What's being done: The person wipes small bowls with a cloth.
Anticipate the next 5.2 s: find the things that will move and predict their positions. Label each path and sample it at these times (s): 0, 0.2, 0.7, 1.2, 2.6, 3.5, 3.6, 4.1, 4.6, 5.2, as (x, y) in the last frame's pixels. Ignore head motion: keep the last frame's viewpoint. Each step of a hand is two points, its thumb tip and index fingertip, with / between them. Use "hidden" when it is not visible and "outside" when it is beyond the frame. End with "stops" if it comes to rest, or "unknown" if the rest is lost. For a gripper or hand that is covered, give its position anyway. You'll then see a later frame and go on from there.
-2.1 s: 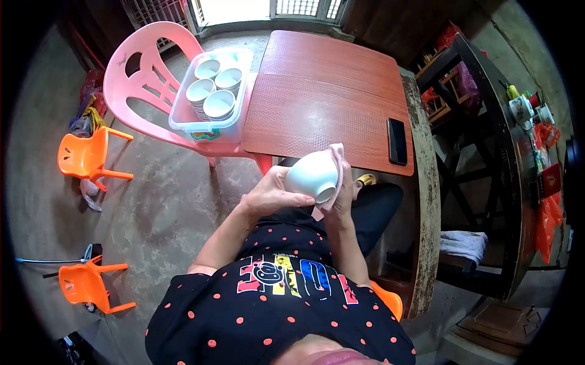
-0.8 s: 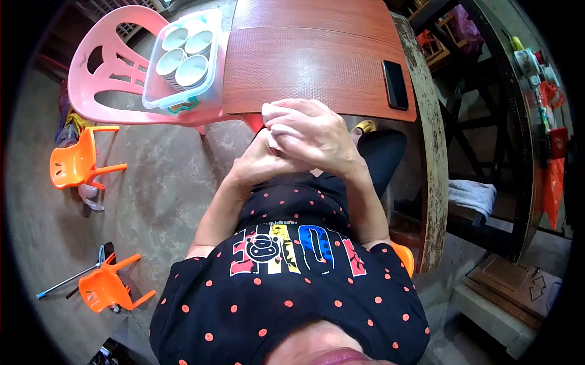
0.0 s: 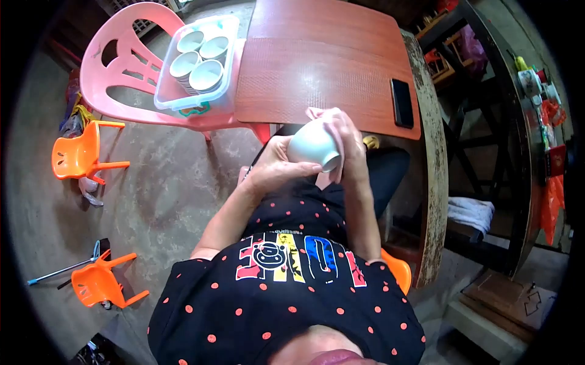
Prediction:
small white bowl: (314, 147) (312, 145) (308, 141) (313, 148) (310, 155) (302, 130) (296, 123) hidden hidden (312, 143)
pale pink cloth: (335, 141) (308, 147) (334, 142) (332, 143) (323, 130) (342, 124) (313, 138) (289, 154) (302, 157) (334, 142)
left hand: (318, 170)/(321, 154) (316, 178)/(321, 162) (304, 154)/(314, 134) (315, 167)/(323, 150) (302, 171)/(314, 154) (292, 138)/(301, 121) (293, 137)/(302, 122) (306, 160)/(308, 138) (314, 174)/(317, 164) (303, 157)/(313, 139)
right hand: (335, 122)/(320, 115) (307, 138)/(301, 124) (345, 129)/(329, 111) (334, 122)/(319, 115) (325, 121)/(309, 119) (358, 127)/(348, 107) (308, 144)/(315, 122) (286, 158)/(285, 136) (308, 147)/(302, 132) (340, 125)/(323, 112)

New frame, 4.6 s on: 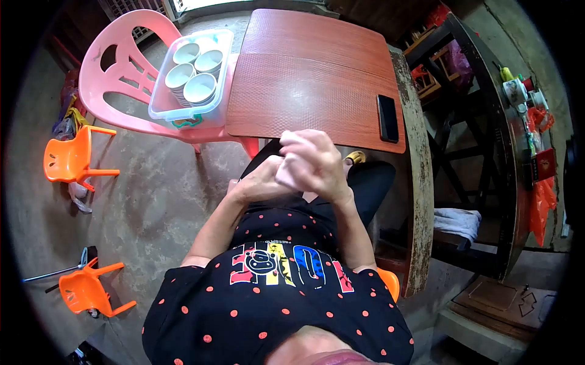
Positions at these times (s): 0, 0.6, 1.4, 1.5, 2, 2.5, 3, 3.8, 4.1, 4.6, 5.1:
small white bowl: hidden (300, 157) (302, 179) (298, 170) (285, 155) (301, 156) (275, 150) (279, 148) (283, 142) (294, 133) (315, 126)
pale pink cloth: (291, 170) (320, 156) (310, 168) (304, 146) (294, 139) (321, 172) (290, 162) (268, 172) (298, 154) (305, 144) (318, 141)
left hand: (301, 186)/(304, 177) (291, 170)/(301, 153) (297, 184)/(309, 164) (282, 161)/(299, 142) (282, 150)/(292, 135) (279, 147)/(291, 131) (268, 130)/(286, 125) (264, 131)/(289, 130) (270, 138)/(282, 122) (286, 131)/(297, 118) (307, 121)/(320, 116)
right hand: (296, 160)/(291, 146) (327, 140)/(310, 128) (304, 152)/(295, 133) (312, 144)/(306, 124) (296, 144)/(299, 122) (334, 148)/(312, 140) (272, 184)/(273, 163) (276, 187)/(271, 170) (302, 159)/(286, 156) (306, 148)/(293, 148) (311, 150)/(308, 149)

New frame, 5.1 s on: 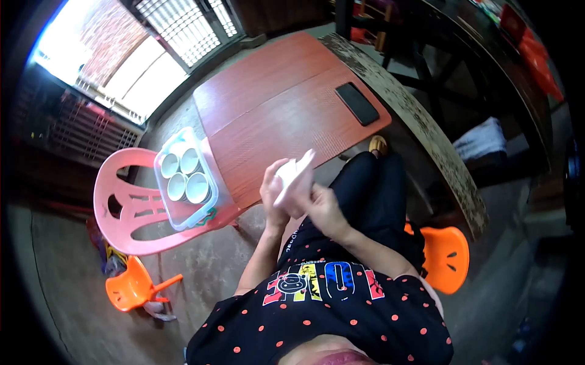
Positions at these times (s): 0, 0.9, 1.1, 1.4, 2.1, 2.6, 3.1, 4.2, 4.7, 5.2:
small white bowl: (286, 174) (288, 186) (274, 201) (283, 201) (283, 205) (295, 193) (300, 190) (302, 194) (300, 195) (303, 200)
pale pink cloth: (296, 184) (299, 199) (275, 224) (296, 192) (285, 226) (317, 195) (304, 213) (314, 211) (316, 209) (322, 206)
left hand: (276, 177)/(287, 163) (279, 185)/(291, 175) (259, 186)/(279, 182) (285, 201)/(281, 183) (268, 192)/(286, 192) (288, 189)/(290, 176) (290, 179)/(294, 170) (308, 212)/(295, 176) (307, 217)/(292, 177) (301, 213)/(292, 182)
right hand: (294, 197)/(294, 195) (298, 196)/(291, 200) (282, 233)/(278, 227) (304, 191)/(294, 190) (284, 248)/(278, 229) (344, 178)/(311, 178) (299, 224)/(294, 216) (316, 213)/(309, 209) (316, 210)/(309, 207) (325, 204)/(313, 203)

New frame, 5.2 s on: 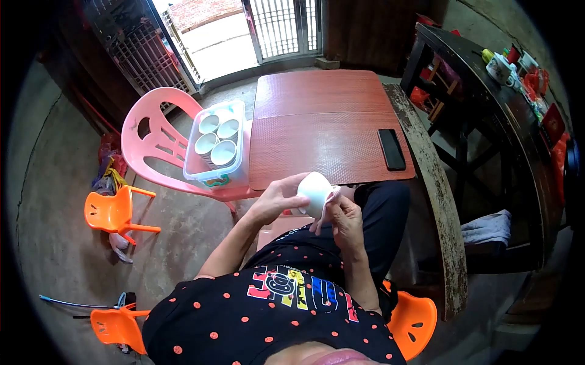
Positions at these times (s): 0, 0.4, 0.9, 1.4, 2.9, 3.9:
small white bowl: (314, 193) (313, 205) (309, 185) hidden (330, 199) (327, 185)
pale pink cloth: (327, 205) (333, 214) (315, 207) (313, 221) (352, 197) (343, 197)
left hand: (308, 201)/(311, 177) (301, 205)/(306, 189) (307, 198)/(315, 186) (318, 228)/(322, 223) (320, 221)/(328, 213) (325, 195)/(332, 186)
right hand: (331, 204)/(320, 200) (341, 191)/(326, 191) (314, 215)/(313, 195) (311, 203)/(308, 182) (347, 185)/(339, 183) (344, 197)/(355, 177)

